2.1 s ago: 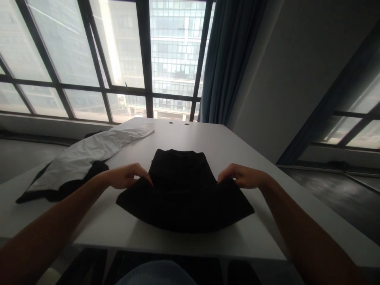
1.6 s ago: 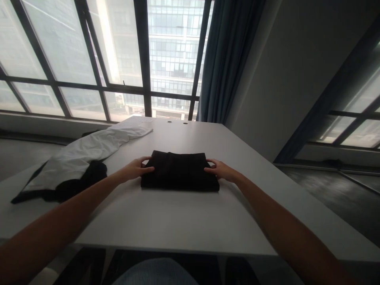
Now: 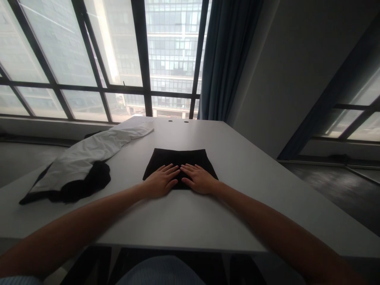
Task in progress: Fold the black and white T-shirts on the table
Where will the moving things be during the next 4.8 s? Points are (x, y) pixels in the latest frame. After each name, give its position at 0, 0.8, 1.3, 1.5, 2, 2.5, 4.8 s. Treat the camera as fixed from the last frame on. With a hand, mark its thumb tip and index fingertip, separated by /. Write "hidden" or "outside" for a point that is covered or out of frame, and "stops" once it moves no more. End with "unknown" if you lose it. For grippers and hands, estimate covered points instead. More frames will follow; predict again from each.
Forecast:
black T-shirt: (180, 167) (182, 169) (182, 168) (182, 168) (181, 168) (183, 168) (270, 163)
left hand: (179, 180)/(182, 170) (172, 155)/(168, 151) (157, 156)/(152, 152) (157, 160)/(154, 155) (157, 162)/(154, 155) (173, 166)/(173, 158) (159, 166)/(157, 159)
right hand: (181, 178)/(178, 167) (190, 156)/(194, 152) (205, 158)/(208, 159) (201, 159)/(205, 162) (202, 157)/(200, 162) (201, 160)/(200, 162) (287, 153)/(300, 146)

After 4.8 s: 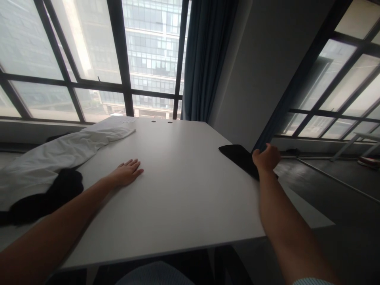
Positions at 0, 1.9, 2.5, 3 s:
white T-shirt: (56, 158) hidden (155, 171) (176, 174)
right hand: (258, 150)/(267, 144) (222, 159)/(224, 158) (204, 164)/(199, 157) (209, 156)/(206, 155)

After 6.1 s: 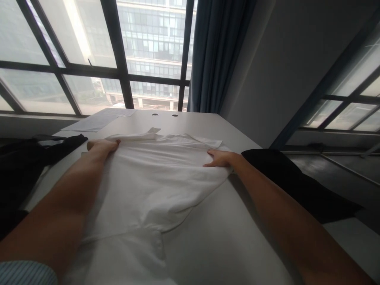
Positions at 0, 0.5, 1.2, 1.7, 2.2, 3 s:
white T-shirt: (157, 180) (160, 176) (156, 176) (148, 172) (143, 172) (152, 172)
right hand: (203, 167)/(205, 152) (202, 168)/(205, 152) (202, 164)/(206, 150) (208, 157)/(211, 154) (210, 182)/(209, 181) (207, 183)/(206, 172)

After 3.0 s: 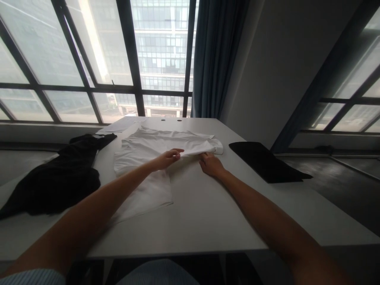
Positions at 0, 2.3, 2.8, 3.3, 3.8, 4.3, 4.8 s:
white T-shirt: (163, 152) (172, 168) (171, 167) (170, 169) (164, 167) (166, 165) (165, 163)
left hand: (182, 157)/(179, 162) (135, 187)/(137, 176) (137, 162)/(137, 162) (136, 159)/(137, 161) (137, 161)/(137, 161) (137, 160)/(138, 160) (136, 157)/(138, 156)
right hand: (200, 162)/(200, 156) (235, 162)/(236, 160) (210, 146)/(213, 143) (206, 132)/(211, 129) (155, 136)/(155, 131) (163, 135)/(165, 130) (153, 148)/(159, 144)

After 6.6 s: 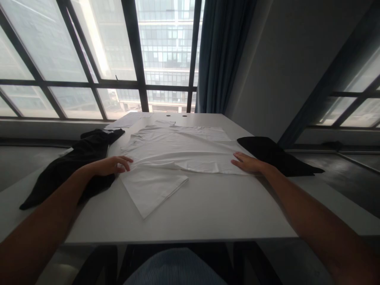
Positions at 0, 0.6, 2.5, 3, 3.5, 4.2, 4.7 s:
left hand: (129, 170)/(128, 171) (138, 176)/(135, 177) (134, 163)/(132, 154) (128, 161)/(125, 153) (121, 153)/(117, 142) (114, 177)/(120, 168) (142, 157)/(131, 161)
right hand: (231, 161)/(232, 154) (252, 164)/(243, 158) (250, 160)/(254, 160) (252, 157)/(252, 155) (254, 160)/(252, 154) unknown

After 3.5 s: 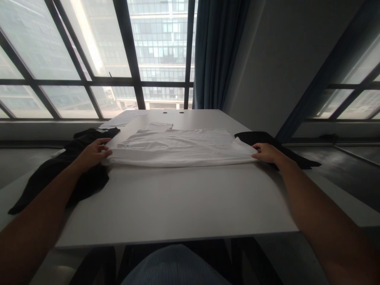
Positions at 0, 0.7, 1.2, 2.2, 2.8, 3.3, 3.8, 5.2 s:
left hand: (115, 152)/(111, 141) (109, 177)/(115, 168) (138, 156)/(126, 160) unknown

